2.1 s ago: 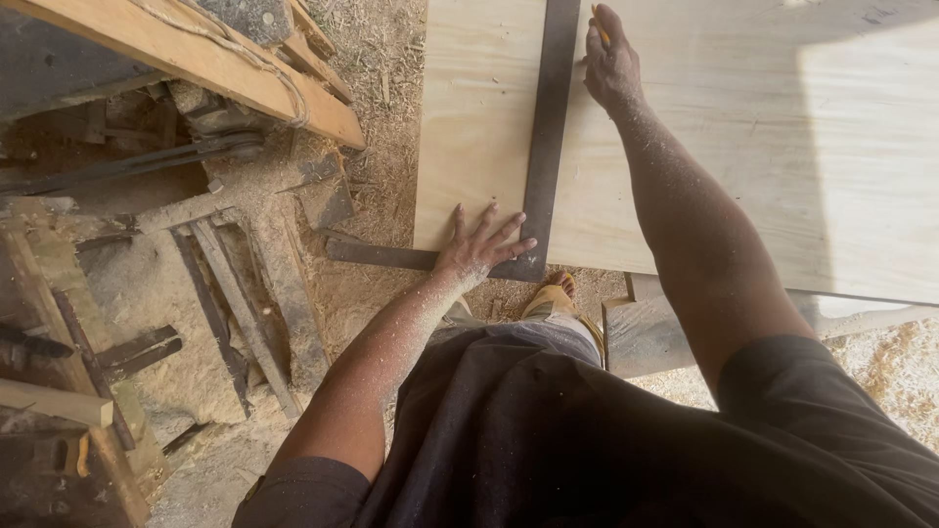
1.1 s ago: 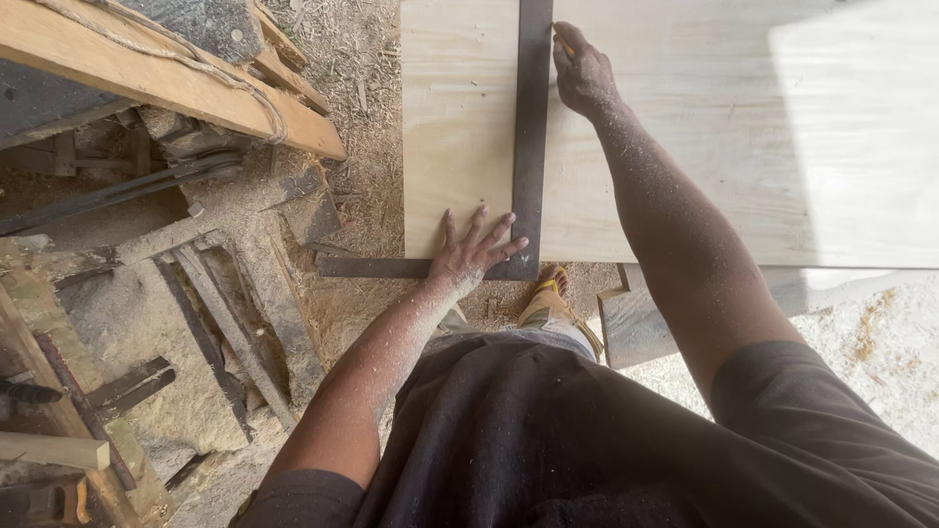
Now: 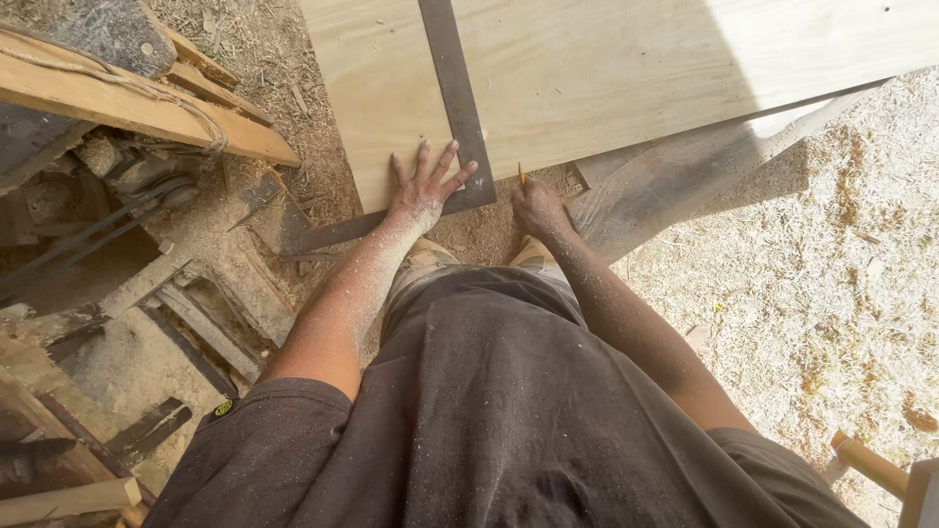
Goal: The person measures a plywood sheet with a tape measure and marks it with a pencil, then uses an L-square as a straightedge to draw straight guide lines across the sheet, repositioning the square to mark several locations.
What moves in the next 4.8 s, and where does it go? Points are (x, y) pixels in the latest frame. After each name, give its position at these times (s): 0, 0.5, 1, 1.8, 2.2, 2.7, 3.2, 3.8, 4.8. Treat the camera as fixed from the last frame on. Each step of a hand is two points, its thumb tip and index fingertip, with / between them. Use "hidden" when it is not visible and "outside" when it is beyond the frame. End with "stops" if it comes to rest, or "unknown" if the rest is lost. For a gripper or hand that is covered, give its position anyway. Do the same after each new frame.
metal L-square: (459, 103) (497, 98) (565, 83) (556, 84) (555, 85) (556, 87) (557, 86) (560, 84) (554, 74)
orange pencil: (521, 175) (547, 175) (604, 161) (592, 157) (595, 156) (597, 158) (598, 156) (618, 131) outside
left hand: (425, 198)/(474, 163) (466, 194)/(517, 157) (521, 174)/(576, 140) (513, 183)/(571, 143) (514, 174)/(570, 144) (507, 181)/(565, 143) (507, 170)/(563, 145) (511, 168)/(567, 143) (521, 180)/(566, 148)
right hand: (514, 186)/(517, 200) (530, 177)/(527, 181) (588, 166)/(581, 167) (577, 168)/(573, 170) (580, 167)/(575, 171) (581, 168)/(576, 171) (591, 161)/(592, 169) (621, 132)/(615, 122) outside

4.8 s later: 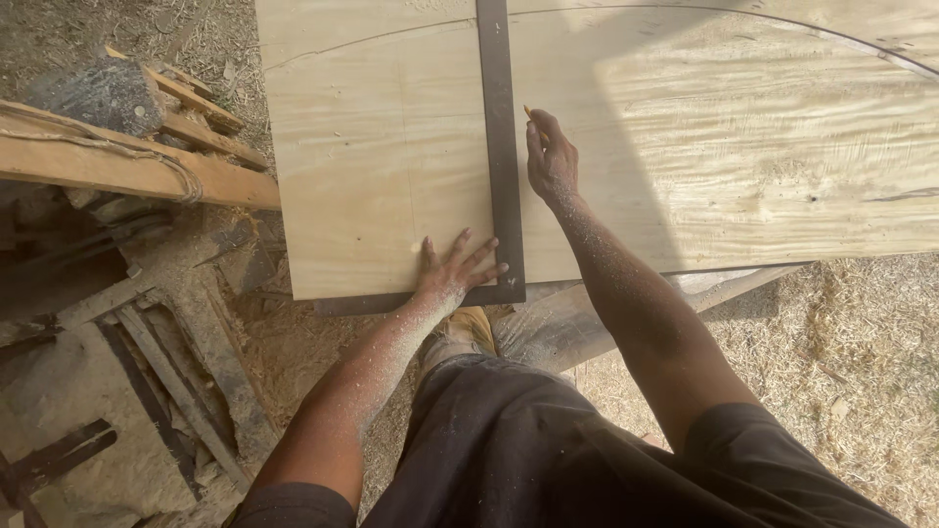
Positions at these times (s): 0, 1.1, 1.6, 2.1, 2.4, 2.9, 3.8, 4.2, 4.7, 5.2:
metal L-square: (505, 194) (506, 207) (505, 214) (511, 210) (563, 207) (601, 215) (606, 204) (602, 207) (600, 206) (609, 204)
orange pencil: (534, 122) (525, 159) (537, 320) (540, 280) (588, 276) (620, 287) (623, 275) stops
left hand: (461, 283)/(506, 263) (458, 278)/(506, 262) (451, 282)/(506, 262) (458, 282)/(512, 260) (504, 276)/(562, 256) (540, 290)/(596, 269) (533, 279)/(594, 254) (528, 296)/(587, 249) (528, 303)/(594, 261) (511, 294)/(567, 261)
right hand: (532, 124)/(535, 109) (525, 164)/(524, 151) (539, 321)/(544, 330) (522, 283)/(521, 287) (572, 280)/(574, 283) (608, 292)/(607, 290) (607, 278)/(603, 275) (612, 280)/(607, 277) stops

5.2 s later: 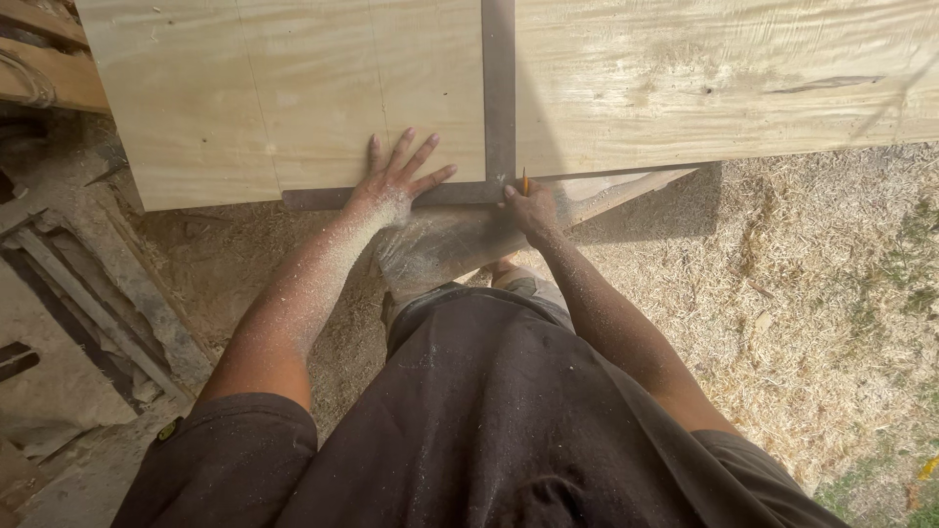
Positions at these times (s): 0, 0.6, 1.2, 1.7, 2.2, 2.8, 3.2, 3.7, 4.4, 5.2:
left hand: (398, 205)/(452, 167) (419, 202)/(444, 176) (415, 204)/(444, 185) (408, 200)/(455, 185) (403, 198)/(454, 184) (407, 202)/(454, 185) (401, 201)/(453, 186) (403, 198)/(454, 183) stops

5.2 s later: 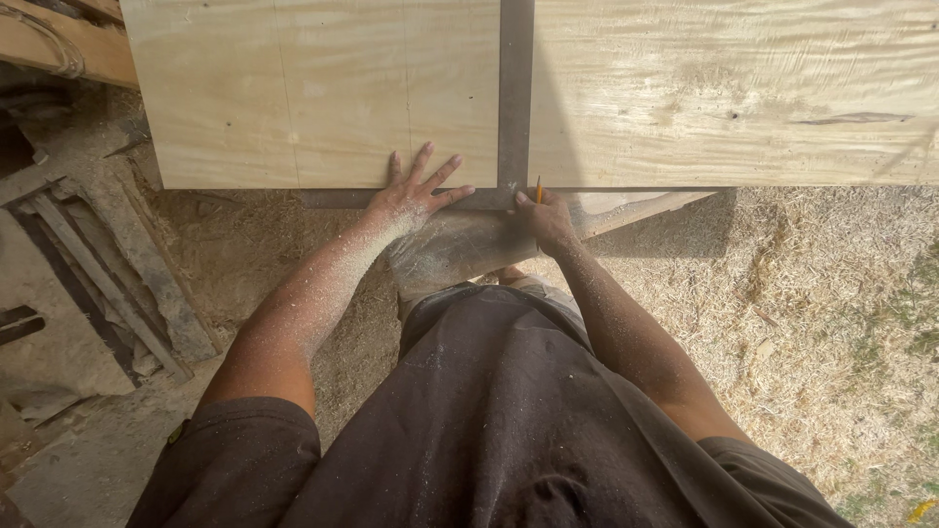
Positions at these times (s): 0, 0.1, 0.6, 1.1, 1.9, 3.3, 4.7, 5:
metal L-square: (515, 110) (515, 110) (515, 107) (517, 105) (517, 94) (518, 83) (514, 118) (515, 105)
orange pencil: (538, 191) (537, 190) (535, 185) (536, 183) (552, 148) outside (540, 244) (546, 220)
left hand: (420, 193)/(471, 187) (423, 194)/(472, 188) (430, 205)/(480, 192) (428, 201)/(481, 190) (434, 208)/(480, 191) (439, 212)/(481, 193) (429, 201)/(478, 186) (433, 204)/(481, 184)
right hand: (521, 192)/(516, 195) (519, 191)/(517, 195) (518, 194)/(523, 201) (518, 190)/(524, 197) (547, 146)/(551, 140) outside (544, 253)/(542, 244) (550, 229)/(547, 221)

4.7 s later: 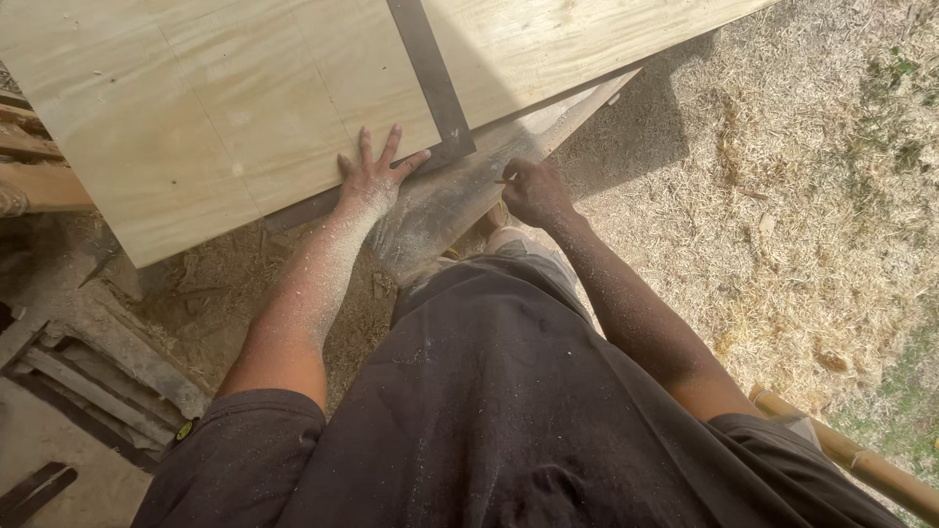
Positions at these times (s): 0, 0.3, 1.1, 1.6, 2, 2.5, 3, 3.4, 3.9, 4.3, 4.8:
metal L-square: (433, 76) (428, 65) (527, 27) (517, 34) (518, 32) (523, 28) stops
orange pencil: (505, 180) (501, 156) (578, 104) (561, 110) (566, 105) (568, 102) (570, 102) (570, 102) (569, 102) (569, 100) (581, 67)
left hand: (388, 187)/(428, 154) (393, 189)/(429, 151) (486, 153)/(524, 122) (488, 168)/(515, 132) (483, 163)/(521, 135) stops
right hand: (511, 186)/(507, 181) (508, 162)/(502, 157) (564, 109)/(562, 115) (551, 118)/(548, 121) (555, 118)/(554, 113) (556, 113)/(554, 116) (556, 112)/(552, 117) (558, 111)/(553, 115) (556, 114)/(550, 115) (557, 112)/(553, 116) (592, 37)/(588, 65)

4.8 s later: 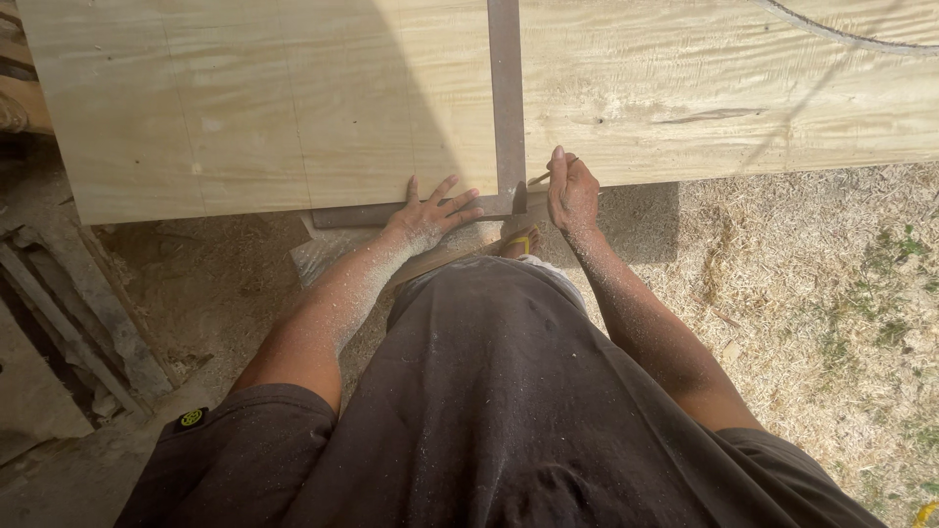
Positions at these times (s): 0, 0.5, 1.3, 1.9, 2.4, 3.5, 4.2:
metal L-square: (509, 120) (508, 120) (509, 104) (509, 115) (510, 120) (547, 114) (625, 111)
orange pencil: (543, 176) (542, 174) outside (535, 23) (542, 212) (570, 184) (644, 185)
left hand: (437, 225)/(479, 211) (441, 226)/(480, 210) (447, 238)/(480, 217) (443, 235)/(480, 215) (448, 234)/(481, 209) (480, 219)/(522, 206) (537, 209)/(592, 203)
right hand: (556, 155)/(553, 174) (539, 174)/(539, 165) outside (529, 26)/(528, 10) (537, 215)/(535, 199) (553, 194)/(564, 199) (626, 188)/(623, 194)

